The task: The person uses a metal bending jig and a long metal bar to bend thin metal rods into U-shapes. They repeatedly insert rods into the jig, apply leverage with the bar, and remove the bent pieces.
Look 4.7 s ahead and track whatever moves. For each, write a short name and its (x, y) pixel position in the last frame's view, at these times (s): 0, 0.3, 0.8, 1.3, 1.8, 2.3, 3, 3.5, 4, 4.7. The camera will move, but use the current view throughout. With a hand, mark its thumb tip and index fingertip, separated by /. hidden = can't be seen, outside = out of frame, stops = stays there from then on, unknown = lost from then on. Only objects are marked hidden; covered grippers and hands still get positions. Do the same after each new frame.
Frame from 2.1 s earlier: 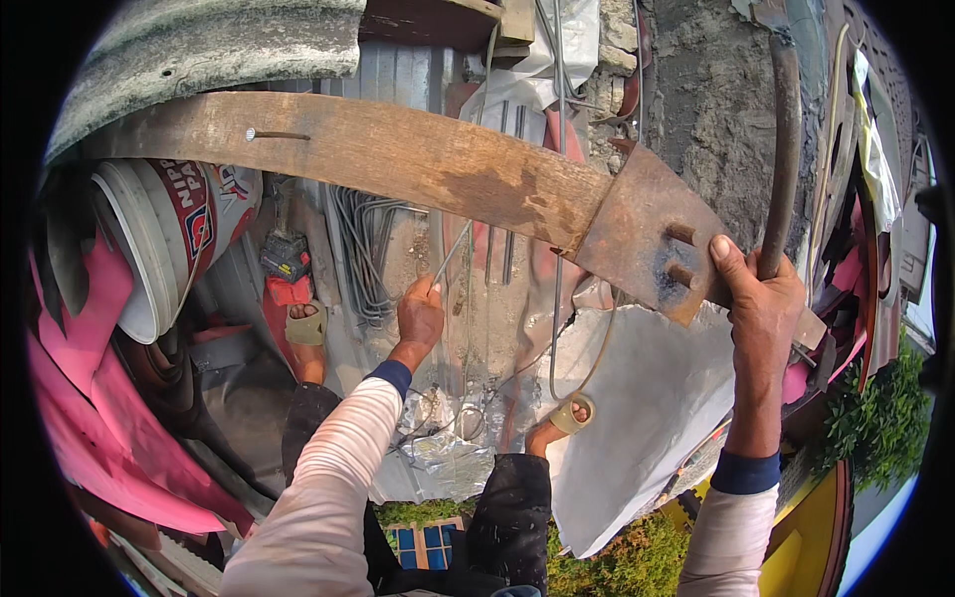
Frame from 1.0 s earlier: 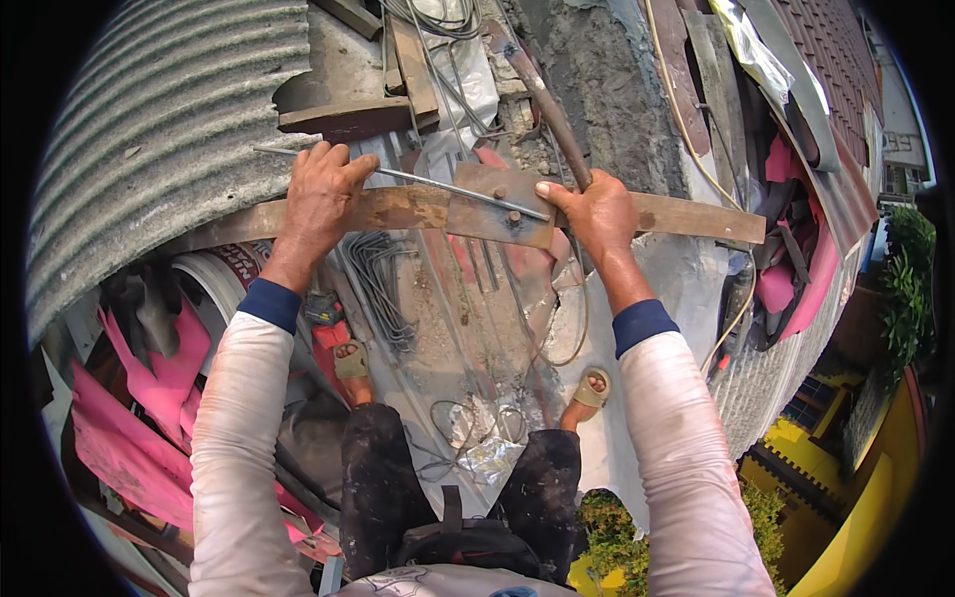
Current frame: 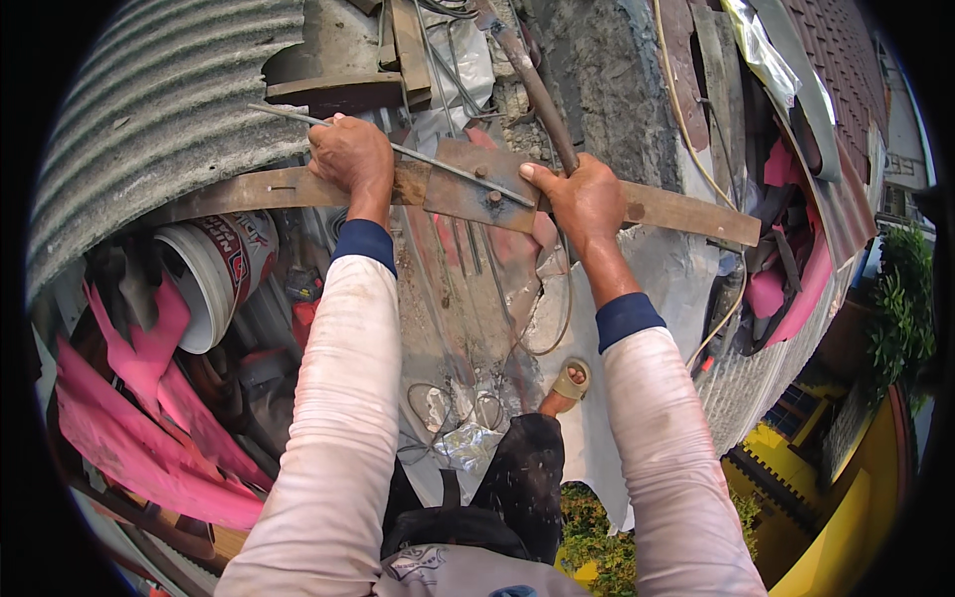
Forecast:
long rusty metal bending bar: (537, 93) (538, 96) (614, 130) (587, 154) (571, 148) (578, 151) (581, 207) (567, 247) (558, 262) (579, 225)
thin metal rod: (397, 149) (397, 150) (403, 149) (395, 145) (391, 147) (384, 147) (376, 149) (368, 135) (377, 129) (405, 134)
left hand: (338, 114)/(331, 128) (342, 113)/(331, 127) (344, 109)/(336, 126) (343, 111)/(339, 130) (333, 110)/(325, 130) (340, 113)/(333, 128) (332, 116)/(325, 128) (312, 130)/(309, 124) (324, 127)/(320, 126) (360, 112)/(337, 121)
right hand: (524, 170)/(562, 186) (523, 170)/(559, 184) (677, 160)/(671, 201) (643, 99)/(654, 106) (614, 80)/(621, 82) (619, 133)/(650, 105) (621, 215)/(671, 209) (598, 275)/(644, 299) (584, 297)/(620, 330) (617, 270)/(645, 294)

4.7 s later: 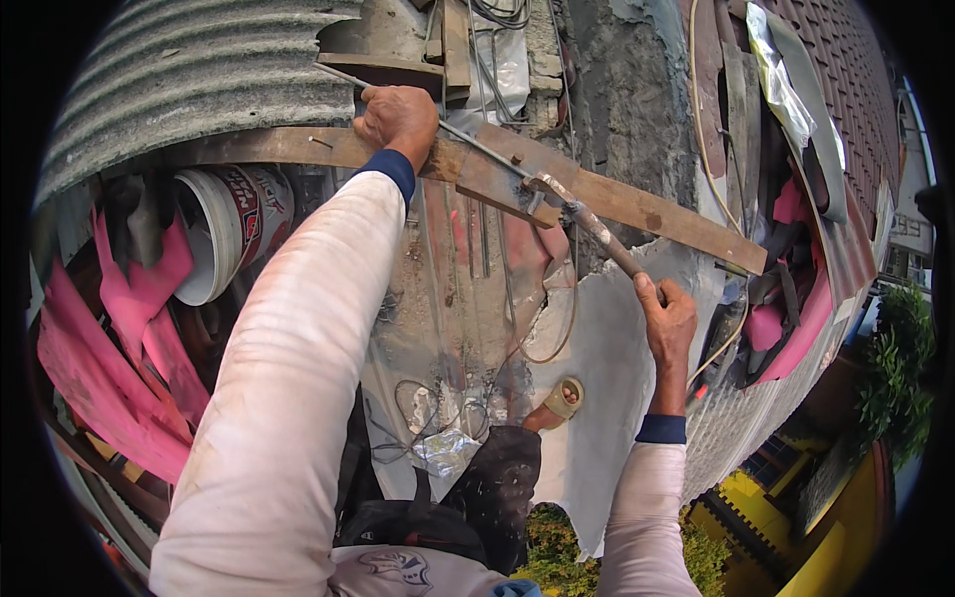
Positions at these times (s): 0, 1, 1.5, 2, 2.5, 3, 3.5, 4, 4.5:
long rusty metal bending bar: (597, 231) (567, 123) (617, 120) (717, 203) (674, 185) (683, 202) (685, 206) (676, 232) (676, 234)
thin metal rod: (442, 124) outside (480, 145) (471, 142) (458, 156) (459, 159) (456, 157) (469, 147) (471, 145)
left hand: (402, 94)/(379, 100) (461, 15)/(473, 15) (529, 162)/(533, 152) (548, 175)/(555, 168) (475, 152)/(478, 140) (439, 147)/(440, 129) (443, 149)/(444, 127) (451, 130)/(450, 114) (472, 107)/(442, 121)
right hand: (629, 277)/(653, 306) (556, 192)/(583, 207) (581, 191)/(590, 198) (655, 197)/(646, 195) (613, 190)/(616, 196) (615, 205)/(616, 201) (613, 214)/(615, 207) (604, 232)/(606, 227) (604, 230)/(606, 226)

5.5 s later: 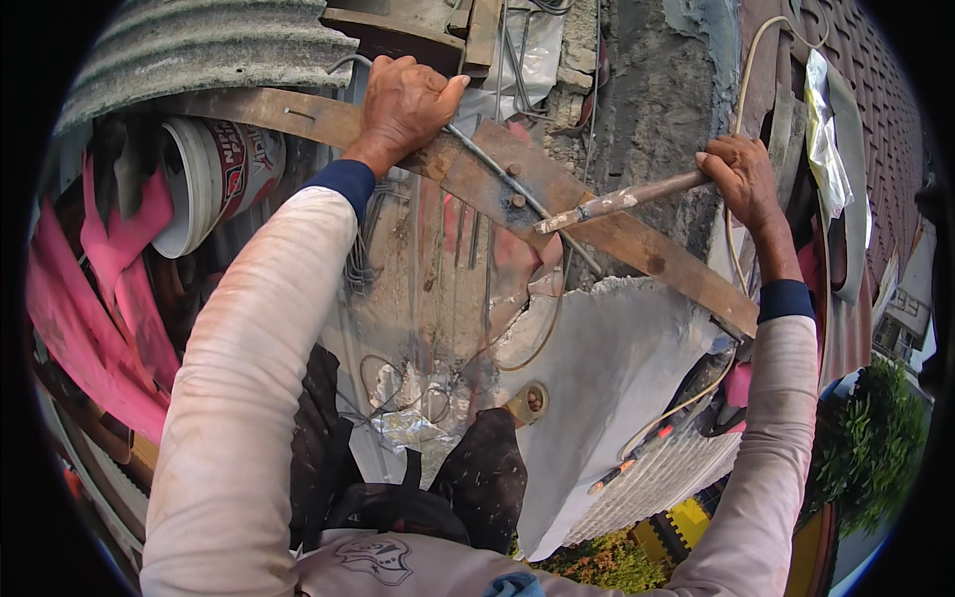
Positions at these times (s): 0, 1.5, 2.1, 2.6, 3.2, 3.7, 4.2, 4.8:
long rusty metal bending bar: (630, 197) (605, 245) (600, 271) (599, 255) (588, 269) (556, 284) (619, 196) (601, 110)
thin metal rod: (470, 146) (454, 138) (470, 133) (471, 134) (466, 136) (467, 131) (469, 134) (466, 167)
left hand: (463, 87)/(439, 99) (447, 78)/(425, 88) (463, 73)/(433, 79) (456, 78)/(428, 87) (455, 79)/(426, 88) (458, 78)/(431, 86) (465, 85)/(445, 96) (492, 123)/(440, 135)
right hand: (703, 157)/(715, 170) (635, 268)/(689, 285) (617, 301)/(662, 336) (628, 290)/(670, 312) (618, 308)/(655, 340) (570, 342)/(596, 385) (587, 276)/(613, 310) (565, 188)/(602, 212)

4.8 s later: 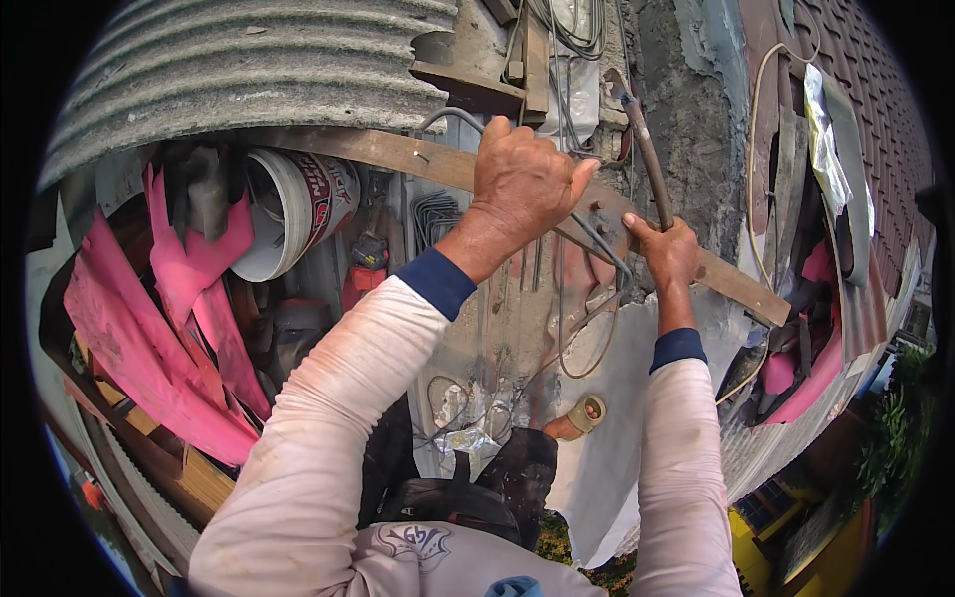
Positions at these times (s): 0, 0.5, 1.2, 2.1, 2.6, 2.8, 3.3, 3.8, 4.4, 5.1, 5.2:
long rusty metal bending bar: (648, 152) (661, 151) (680, 138) (662, 153) (632, 157) (630, 153) stops
thin metal rod: (564, 204) (436, 249) (439, 240) hidden hidden hidden hidden hidden hidden hidden hidden
thin metal rod: hidden hidden hidden (473, 289) (482, 181) (502, 170) (511, 146) (509, 153) (514, 158) stops
left hand: (582, 172)/(542, 180) (427, 272)/(431, 296) (443, 253)/(435, 256) (438, 325)/(438, 317) (421, 183)/(435, 172) (463, 154)/(474, 150) (476, 126)/(481, 120) (482, 119)/(440, 113) (470, 116)/(457, 115) (468, 109)/(458, 120) (471, 105)/(460, 117)
right hand: (626, 216)/(654, 234) (641, 221)/(662, 238) (662, 222)/(674, 237) (640, 228)/(660, 246) (622, 222)/(652, 240) (620, 220)/(651, 237) stops

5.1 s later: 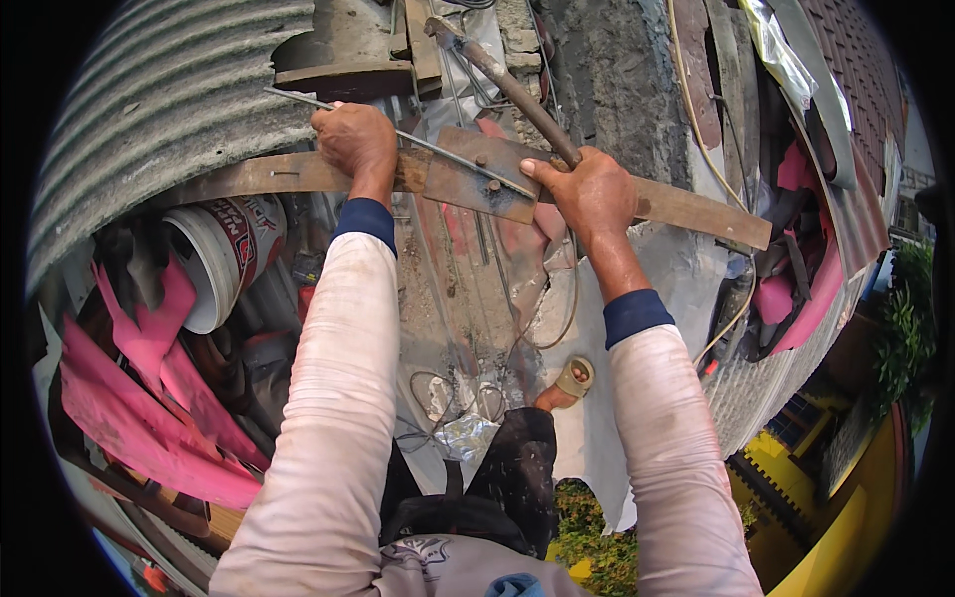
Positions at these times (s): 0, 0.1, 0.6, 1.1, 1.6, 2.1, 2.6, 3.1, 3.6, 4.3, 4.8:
long rusty metal bending bar: (515, 93) (515, 93) (629, 170) (587, 137) (580, 144) (582, 144) (591, 199) (566, 242) (503, 248) (618, 175) (690, 190)
thin metal rod: (406, 137) (406, 136) (408, 132) (401, 131) (397, 132) (387, 130) (392, 129) (391, 108) (348, 123) (356, 126) (425, 115)
left hand: (335, 103)/(332, 117) (336, 98)/(333, 114) (342, 99)/(338, 114) (338, 97)/(331, 115) (331, 97)/(327, 111) (328, 93)/(328, 107) (330, 96)/(328, 105) (338, 119)/(335, 109) (296, 100)/(289, 112) (324, 100)/(284, 117) (392, 92)/(367, 103)
right hand: (526, 169)/(571, 176) (523, 166)/(569, 174) (699, 138)/(704, 155) (630, 73)/(642, 73) (630, 81)/(640, 82) (623, 138)/(664, 103) (628, 213)/(684, 217) (592, 275)/(636, 312) (531, 291)/(574, 324) (559, 185)/(547, 189) (640, 180)/(628, 194)

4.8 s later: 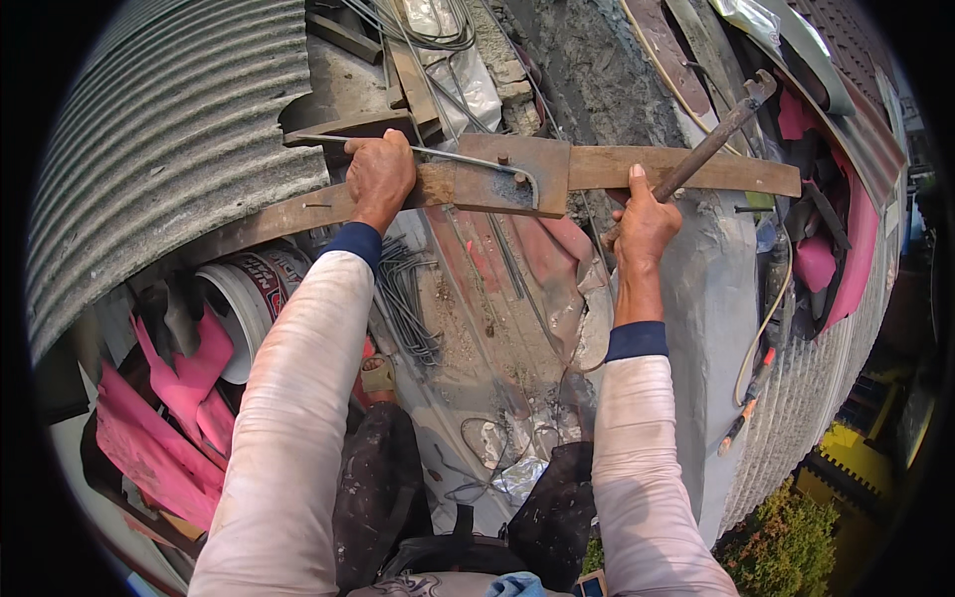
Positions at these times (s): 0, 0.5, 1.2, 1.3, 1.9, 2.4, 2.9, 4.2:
long rusty metal bending bar: (692, 161) (716, 167) (620, 145) (607, 128) (601, 126) (625, 133) (797, 92) (563, 105)
thin metal rod: (424, 151) (444, 163) (448, 156) (438, 155) (441, 152) (435, 147) (490, 144) (457, 177)
left hand: (389, 133)/(369, 148) (405, 130)/(365, 157) (406, 132)/(380, 156) (399, 129)/(383, 153) (396, 135)/(401, 142) (387, 128)/(386, 134) (542, 103)/(551, 84) (512, 181)/(521, 167)
right hand: (640, 165)/(634, 183) (655, 172)/(645, 194) (568, 202)/(581, 208) (559, 204)/(577, 208) (569, 199)/(573, 197) (583, 198)/(582, 187) (717, 152)/(731, 112) (592, 180)/(593, 168)

